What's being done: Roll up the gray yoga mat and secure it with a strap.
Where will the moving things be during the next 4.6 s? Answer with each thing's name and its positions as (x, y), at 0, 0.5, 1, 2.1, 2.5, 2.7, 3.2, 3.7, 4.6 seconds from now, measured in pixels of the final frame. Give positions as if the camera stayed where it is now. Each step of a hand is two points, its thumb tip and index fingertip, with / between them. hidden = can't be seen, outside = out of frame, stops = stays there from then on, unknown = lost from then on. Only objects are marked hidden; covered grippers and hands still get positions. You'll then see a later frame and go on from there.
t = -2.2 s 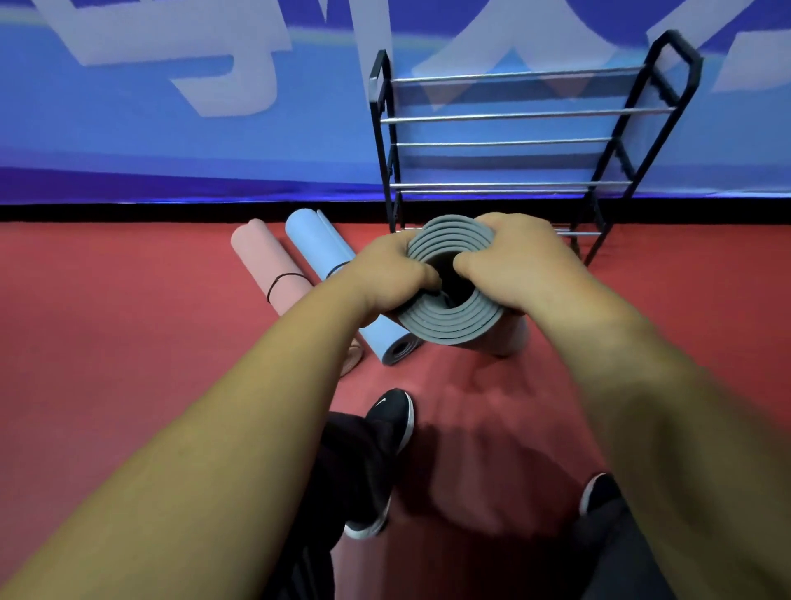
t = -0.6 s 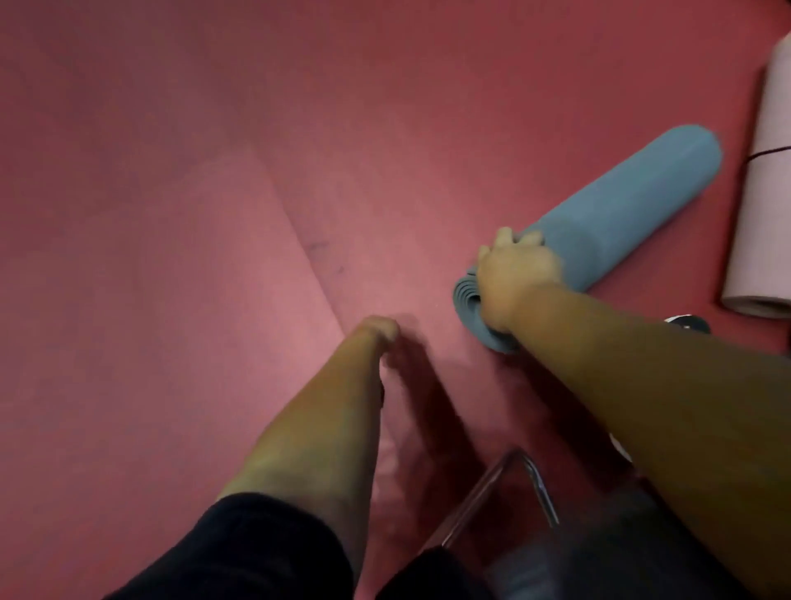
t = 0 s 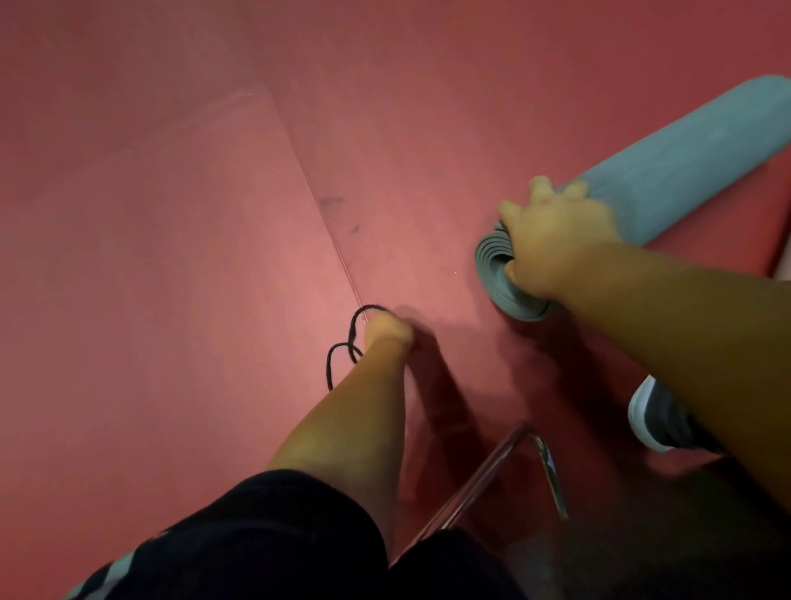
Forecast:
gray yoga mat: (649, 188) (744, 121) outside outside outside outside outside outside outside
black elastic strap: (357, 329) (537, 208) outside hidden hidden outside outside outside outside
left hand: (395, 323)/(392, 323) (553, 174)/(563, 154) unknown
right hand: (512, 263)/(518, 221) (738, 79)/outside unknown

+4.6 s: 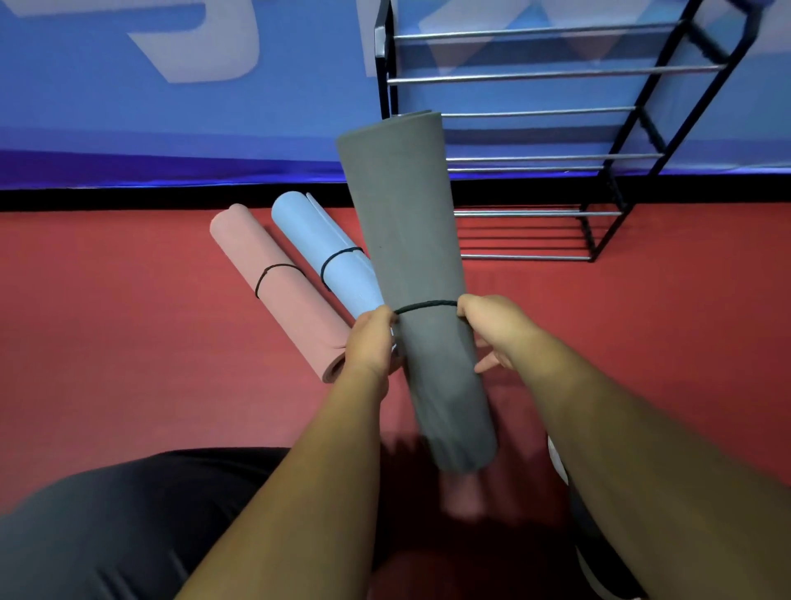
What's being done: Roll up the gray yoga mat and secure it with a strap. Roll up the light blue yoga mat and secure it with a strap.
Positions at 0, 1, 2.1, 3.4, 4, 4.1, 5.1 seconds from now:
gray yoga mat: (423, 291) (432, 296) (492, 384) (307, 201) (316, 268) stops
black elastic strap: (428, 304) (441, 369) (483, 467) (257, 140) (292, 224) stops
left hand: (394, 323)/(401, 315) (396, 366)/(410, 338) (560, 322)/(533, 371) (308, 277)/(256, 190) (295, 338)/(283, 318) (303, 330)/(292, 310) outside
right hand: (459, 313)/(454, 317) (480, 355)/(470, 333) (555, 318)/(544, 346) (339, 253)/(333, 176) (371, 309)/(360, 308) (370, 312)/(359, 313) outside

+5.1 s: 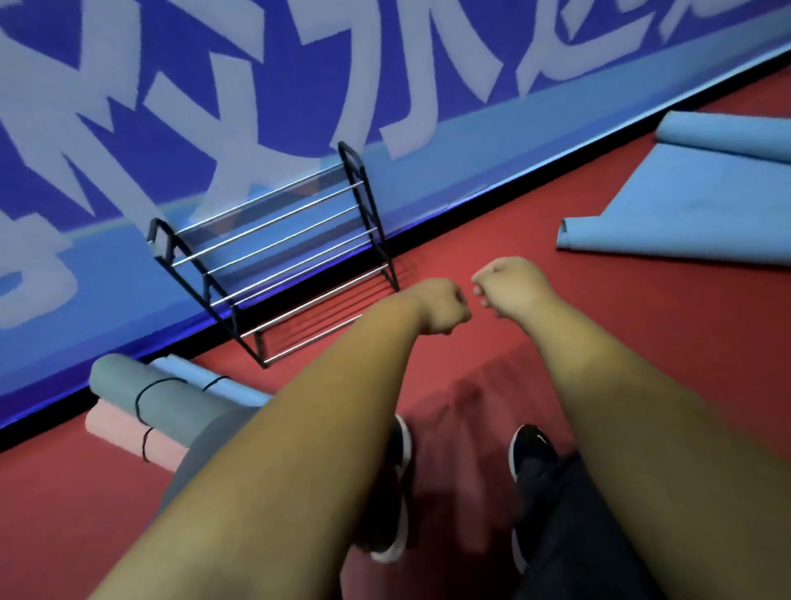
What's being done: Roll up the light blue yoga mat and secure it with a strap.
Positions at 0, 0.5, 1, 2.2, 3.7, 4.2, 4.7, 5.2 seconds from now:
light blue yoga mat with printed pattern: (704, 198) (704, 198) (704, 198) (704, 198) (570, 286) (558, 306) (558, 322) (558, 331)
left hand: (465, 315)/(459, 322) (540, 291)/(534, 298) (562, 286)/(556, 291) (583, 247)/(565, 248) (454, 344)/(440, 347) (491, 371)/(477, 344) (481, 409)/(478, 375) (480, 421)/(484, 406)
right hand: (482, 283)/(478, 296) (589, 293)/(586, 301) (594, 285)/(591, 283) (575, 309)/(589, 312) (516, 340)/(516, 346) (524, 364)/(527, 358) (511, 395)/(530, 388) (515, 430)/(520, 406)

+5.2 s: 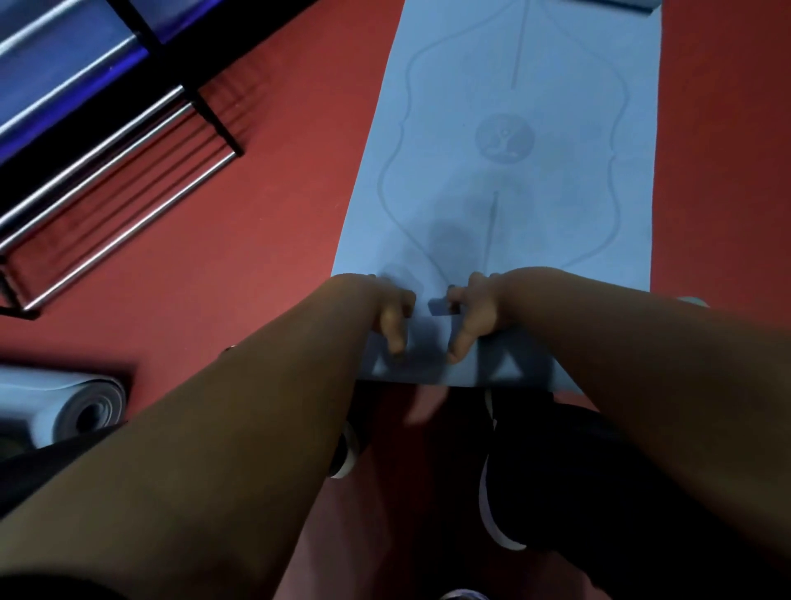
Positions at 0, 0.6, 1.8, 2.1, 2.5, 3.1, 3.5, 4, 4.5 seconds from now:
light blue yoga mat with printed pattern: (502, 179) (544, 141) (635, 102) (636, 144) (611, 171) (617, 179) (617, 174) (616, 171) (598, 171)
left hand: (395, 347)/(398, 316) (399, 320)/(397, 267) (420, 299)/(364, 158) (345, 350)/(336, 213) (331, 365)/(326, 272) (306, 335)/(322, 292) (320, 338)/(342, 259) (320, 311)/(316, 241) (315, 298)/(317, 235)
right hand: (449, 359)/(450, 307) (526, 324)/(523, 273) (644, 336)/(738, 239) (660, 432)/(749, 336) (669, 444)/(691, 363) (673, 451)/(733, 346) (685, 404)/(733, 344) (650, 429)/(733, 350) (663, 416)/(672, 337)

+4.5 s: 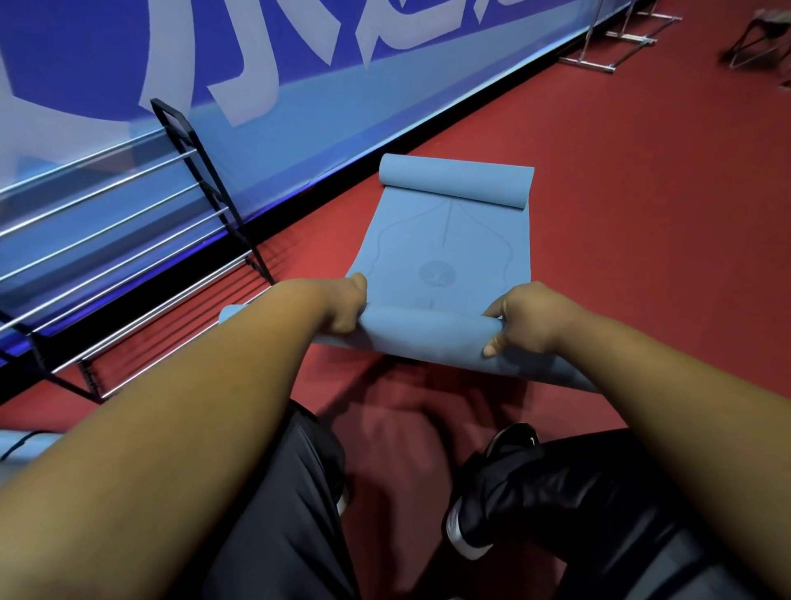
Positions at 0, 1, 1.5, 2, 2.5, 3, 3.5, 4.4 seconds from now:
light blue yoga mat with printed pattern: (438, 271) (437, 273) (439, 274) (441, 274) (446, 278) stops
left hand: (347, 326)/(348, 301) (360, 340)/(358, 312) (375, 333)/(385, 308) (387, 349)/(386, 319) (401, 342)/(401, 311) (404, 356)/(405, 315) (406, 356)/(409, 308) (405, 341)/(406, 307)
right hand: (484, 356)/(490, 332) (484, 372)/(498, 339) (489, 364)/(500, 352) (490, 374)/(498, 324) (496, 371)/(497, 340) (493, 373)/(494, 348) (481, 361)/(485, 328) (477, 349)/(473, 306)

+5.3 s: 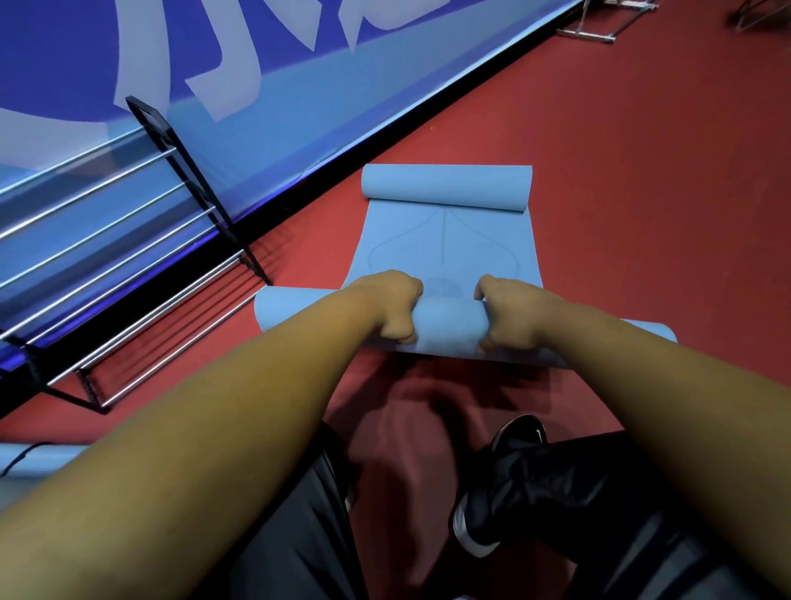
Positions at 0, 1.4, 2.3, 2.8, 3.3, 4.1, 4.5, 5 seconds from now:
light blue yoga mat with printed pattern: (445, 272) (445, 274) (446, 277) (449, 278) (449, 280) (451, 284) stops
left hand: (405, 338)/(406, 308) (398, 345)/(401, 281) (412, 335)/(407, 294) (408, 338)/(416, 286) (414, 350)/(411, 296) (414, 346)/(418, 289) (420, 337)/(420, 306) (417, 344)/(420, 305)
right hand: (481, 354)/(482, 305) (486, 336)/(484, 298) (484, 354)/(478, 279) (487, 342)/(491, 307) (486, 341)/(488, 304) (490, 346)/(500, 316) (488, 352)/(485, 280) (492, 355)/(490, 284)

